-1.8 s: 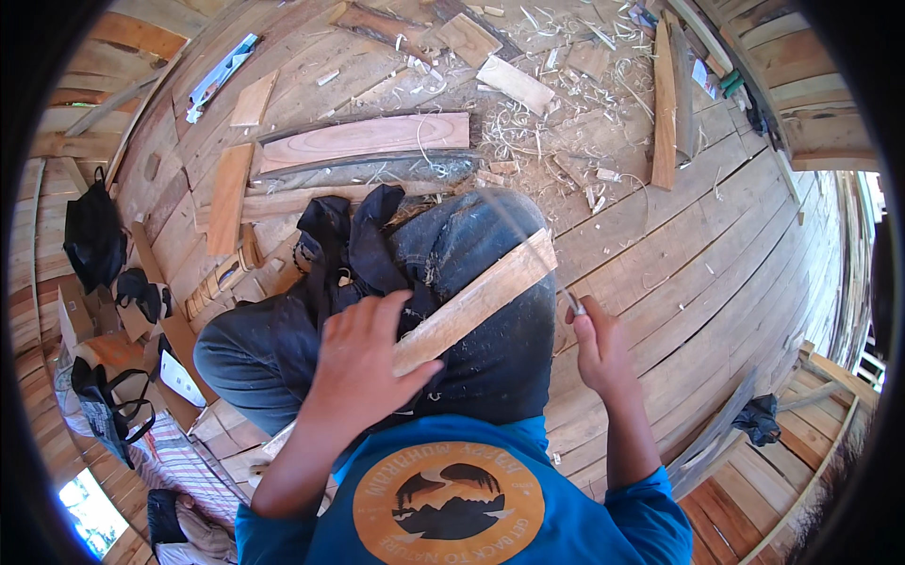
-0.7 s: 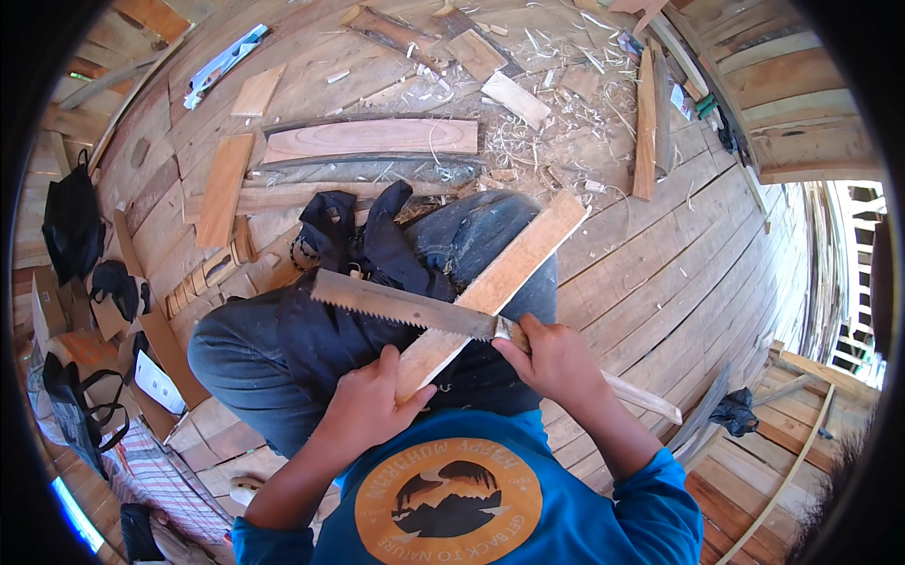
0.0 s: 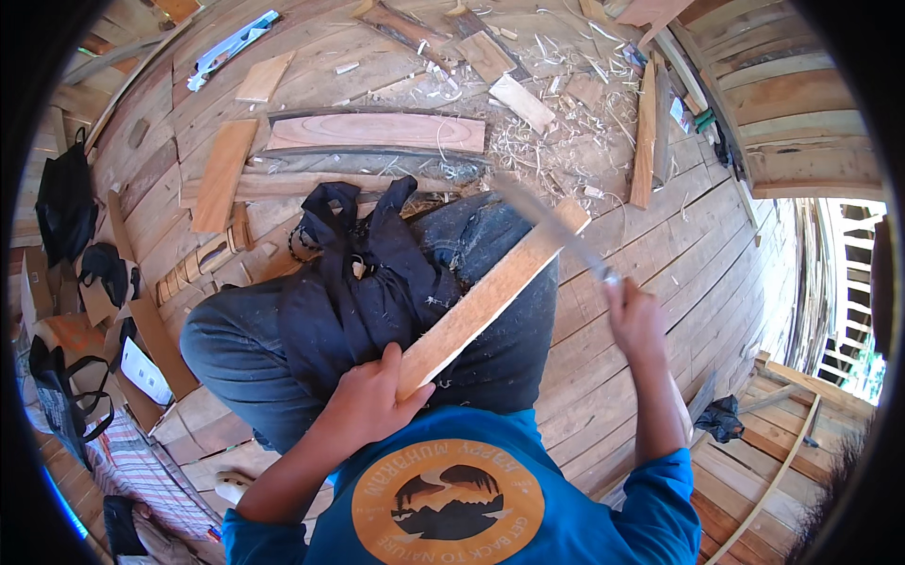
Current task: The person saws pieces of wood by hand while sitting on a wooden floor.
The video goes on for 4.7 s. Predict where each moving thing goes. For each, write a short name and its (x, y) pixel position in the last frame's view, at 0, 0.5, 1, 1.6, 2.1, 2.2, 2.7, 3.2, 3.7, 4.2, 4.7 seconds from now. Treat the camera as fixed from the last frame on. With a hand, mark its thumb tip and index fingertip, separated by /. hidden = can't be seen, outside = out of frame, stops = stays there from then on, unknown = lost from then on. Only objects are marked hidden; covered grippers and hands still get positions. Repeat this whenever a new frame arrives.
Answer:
hand saw with a long wooden handle: (590, 261) (527, 290) (502, 328) (512, 313) (514, 314) (530, 303) (534, 274) (536, 267) stops
left hand: (426, 390)/(394, 355) (434, 392)/(399, 359) (438, 390)/(406, 357) (443, 377)/(408, 351) (438, 384)/(404, 356) (437, 391)/(403, 357) (361, 297)/(351, 261) (367, 317)/(357, 297) (365, 263)/(361, 253) (355, 305)/(357, 293) (345, 267)/(343, 247)
right hand: (603, 284)/(619, 298) (532, 309)/(563, 315) (515, 341)/(549, 336) (522, 326)/(555, 327) (517, 345)/(555, 316) (528, 341)/(567, 309) (497, 310)/(512, 319) (508, 292)/(517, 314) (510, 287)/(517, 313) stops

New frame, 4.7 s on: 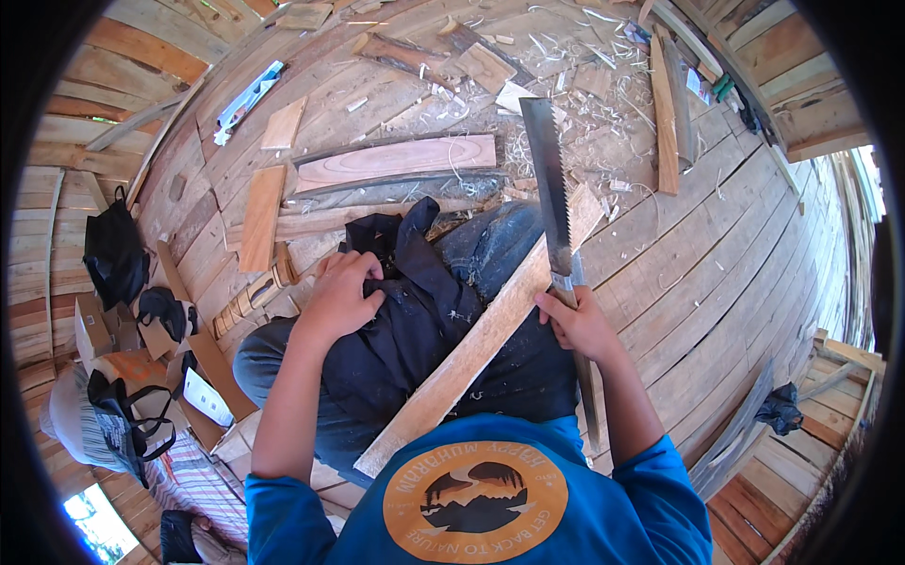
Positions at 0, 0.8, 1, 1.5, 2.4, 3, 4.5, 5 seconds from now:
hand saw with a long wooden handle: (561, 273) (564, 284) (555, 302) (535, 326) (547, 297) (531, 294) (552, 312) (573, 283)
long thin pale wooden strip: (488, 333) (495, 323) (496, 320) (495, 304) (506, 300) (509, 302) (521, 308) (514, 308)
left hand: (377, 292)/(373, 274) (455, 398)/(434, 356) (453, 401)/(437, 356) (461, 377)/(451, 335) (467, 380)/(453, 349) (476, 393)/(447, 341) (456, 409)/(447, 365) (459, 415)/(474, 390)
right hand: (536, 295)/(548, 321) (568, 298)/(552, 309) (561, 333)/(557, 308) (548, 341)/(572, 338) (558, 308)/(581, 309) (533, 324)/(561, 296) (588, 342)/(617, 344) (606, 308)/(637, 311)

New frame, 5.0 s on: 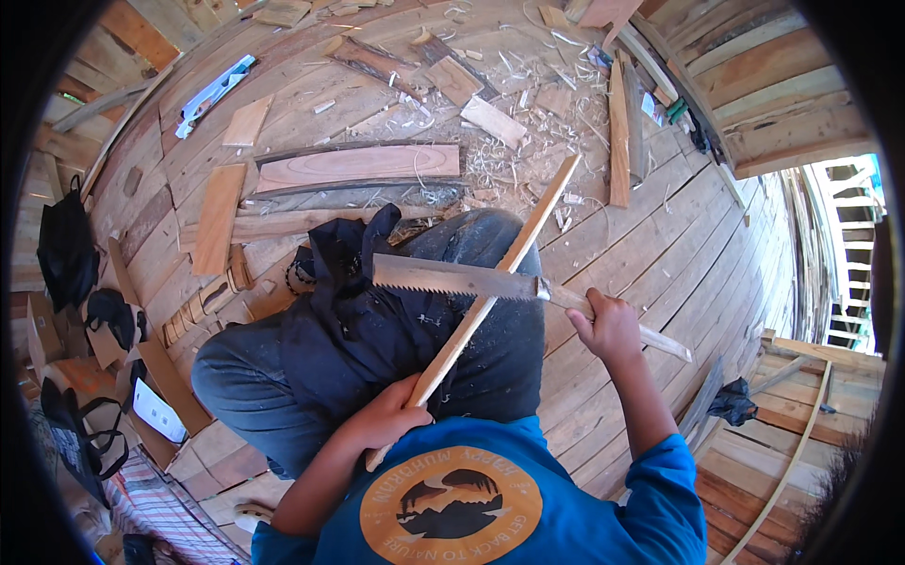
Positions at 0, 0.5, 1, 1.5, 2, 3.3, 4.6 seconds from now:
hand saw with a long wooden handle: (532, 288) (531, 283) (527, 284) (513, 291) (503, 292) (530, 287) (531, 284)
left hand: (429, 419)/(440, 394) (437, 416)/(429, 405) (441, 415)/(434, 404) (444, 417)/(448, 404) (444, 415)/(449, 402) (445, 418)/(438, 406) (452, 417)/(445, 394)
right hand: (565, 311)/(593, 313) (565, 304)/(597, 303) (556, 318)/(589, 316) (550, 322)/(583, 322) (544, 320)/(578, 316) (564, 306)/(597, 308) (568, 298)/(599, 291)

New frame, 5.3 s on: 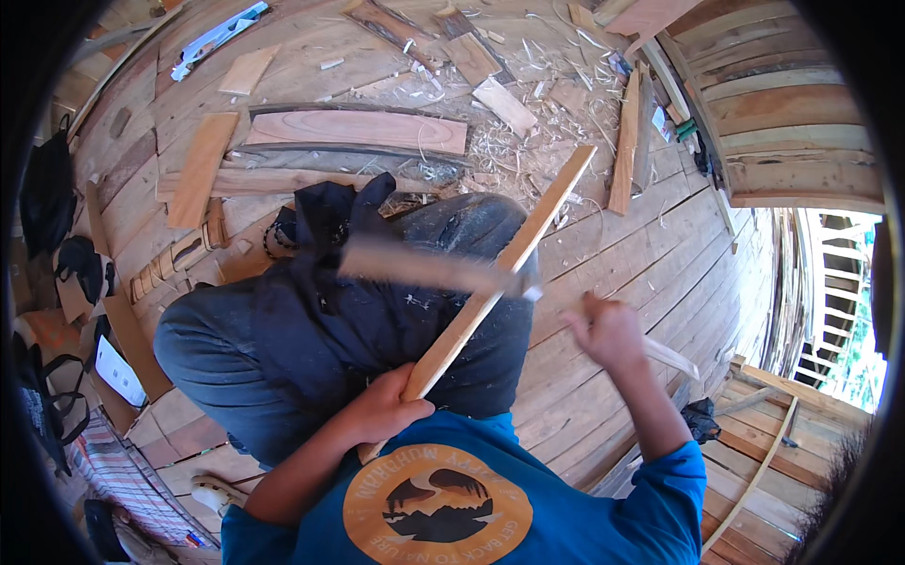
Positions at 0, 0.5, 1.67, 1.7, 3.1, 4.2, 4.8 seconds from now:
hand saw with a long wooden handle: (519, 285) (521, 285) (581, 208) (598, 193) (432, 309) (461, 273) (481, 271)
long thin pale wooden strip: (478, 307) (477, 305) (475, 298) (476, 297) (456, 289) (447, 290) (448, 287)
left hand: (430, 406)/(430, 381) (430, 406)/(432, 379) (429, 404)/(430, 388) (430, 404)/(432, 387) (405, 382)/(415, 387) (395, 397)/(393, 374) (358, 407)/(370, 358)
right hand: (563, 307)/(594, 313) (559, 304)/(591, 305) (604, 245)/(625, 259) (609, 242)/(629, 257) (474, 346)/(504, 352) (492, 317)/(510, 334) (499, 318)/(512, 333)

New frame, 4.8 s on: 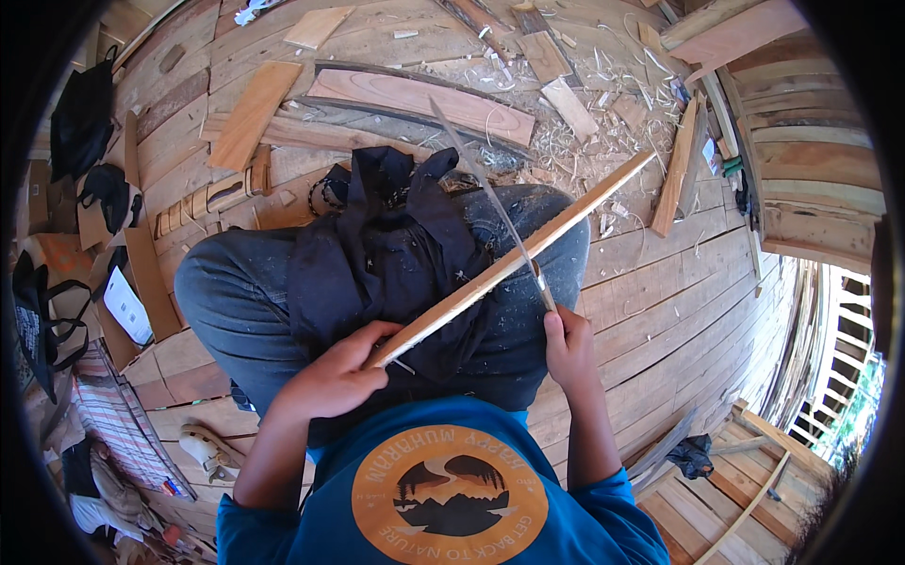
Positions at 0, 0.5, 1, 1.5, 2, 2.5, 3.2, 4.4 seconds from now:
hand saw with a long wooden handle: (530, 263) (552, 298) (612, 274) (573, 279) (547, 315) (592, 280) (664, 270) (563, 290)
long thin pale wooden strip: (499, 271) (541, 274) (555, 263) (549, 244) (446, 173) (457, 248) (435, 238) (499, 310)
left hand: (384, 378)/(405, 330) (457, 371)/(467, 309) (465, 354)/(472, 296) (483, 320)/(508, 339) (498, 326)/(503, 315) (487, 378)/(494, 342) (408, 252)/(398, 233) (474, 352)/(457, 358)
right hand: (541, 312)/(548, 330) (560, 340)/(562, 357) (604, 321)/(597, 340) (566, 327)/(544, 352) (500, 380)/(510, 368) (563, 351)/(548, 355) (637, 303)/(620, 328) (585, 332)/(607, 348)

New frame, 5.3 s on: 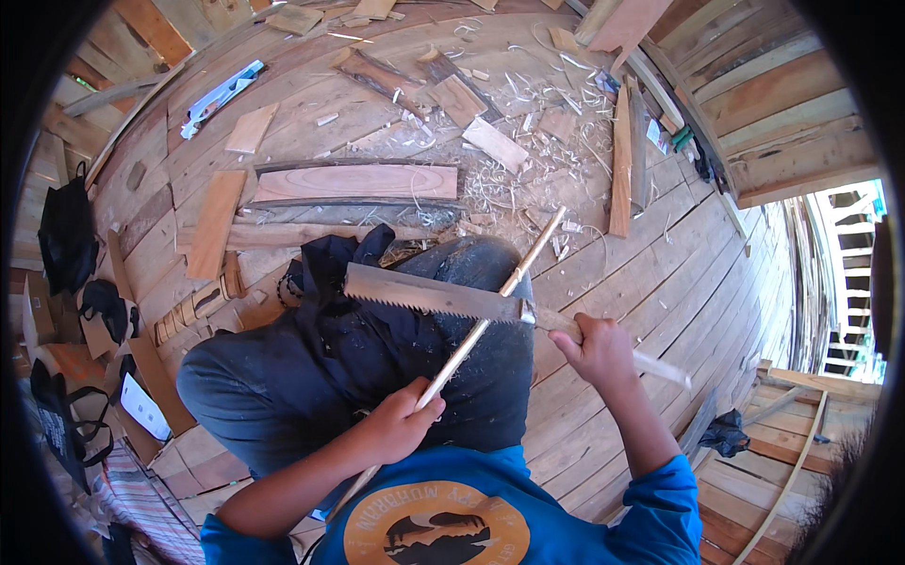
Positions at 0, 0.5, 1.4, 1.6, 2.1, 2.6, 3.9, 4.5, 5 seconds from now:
hand saw with a long wooden handle: (516, 311) (495, 339) (506, 305) (561, 265) (526, 296) (568, 249) (534, 252) (493, 313) (529, 296)
long thin pale wooden strip: (457, 359) (457, 362) (460, 363) (456, 367) (464, 355) (463, 355) (392, 273) (447, 340) (448, 340)
left hand: (442, 403)/(431, 409) (440, 403)/(432, 411) (450, 401)/(447, 408) (446, 400)/(439, 407) (448, 396)/(441, 402) (445, 400)/(439, 409) (410, 301)/(397, 300) (442, 365)/(433, 348) (441, 363)/(431, 356)
right hand: (545, 339)/(580, 344) (539, 351)/(577, 354) (546, 332)/(579, 335) (574, 305)/(603, 312) (568, 314)/(596, 323) (592, 289)/(613, 299) (538, 284)/(529, 315) (533, 342)/(561, 361) (553, 327)/(583, 345)

